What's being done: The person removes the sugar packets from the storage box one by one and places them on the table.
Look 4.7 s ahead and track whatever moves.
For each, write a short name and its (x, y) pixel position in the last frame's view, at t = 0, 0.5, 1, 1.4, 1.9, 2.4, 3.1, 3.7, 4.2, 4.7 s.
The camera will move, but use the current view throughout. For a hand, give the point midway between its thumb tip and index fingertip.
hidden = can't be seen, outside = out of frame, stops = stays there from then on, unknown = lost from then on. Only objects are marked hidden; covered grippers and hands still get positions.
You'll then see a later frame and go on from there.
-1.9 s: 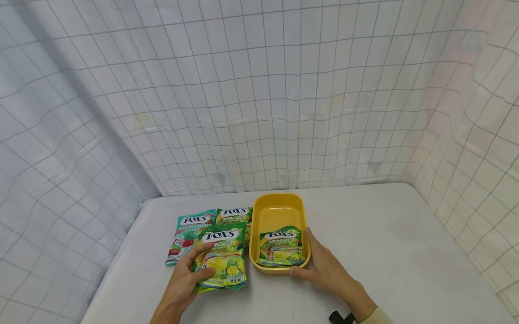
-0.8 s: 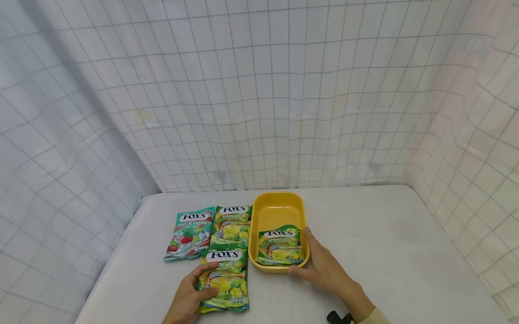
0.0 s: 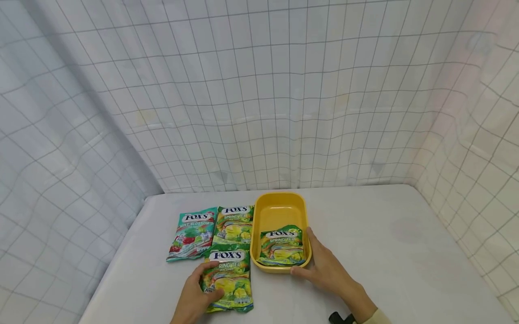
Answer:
left hand: (215, 274) (203, 263) (206, 248) (218, 239) (230, 231) (241, 224) (254, 227) (260, 231) (265, 231) (267, 231)

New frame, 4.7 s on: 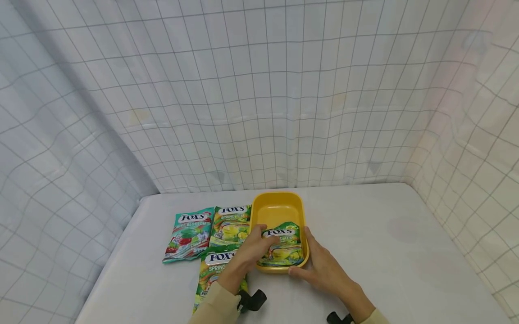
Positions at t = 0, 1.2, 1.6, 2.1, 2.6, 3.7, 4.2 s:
green Fox's candy packet: (281, 245) (282, 242) (283, 240) (283, 240) (280, 232) (264, 235) (246, 239)
left hand: (264, 231) (268, 231) (271, 230) (275, 233) (269, 227) (249, 231) (232, 234)

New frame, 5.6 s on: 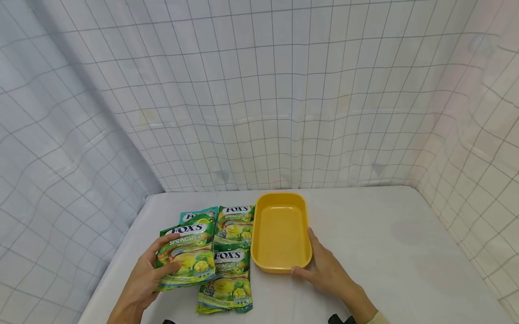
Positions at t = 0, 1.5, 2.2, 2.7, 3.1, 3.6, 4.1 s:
green Fox's candy packet: (187, 253) (179, 282) (183, 279) stops
left hand: (175, 247) (169, 270) (173, 270) (174, 272) (167, 263) (176, 256) (189, 250)

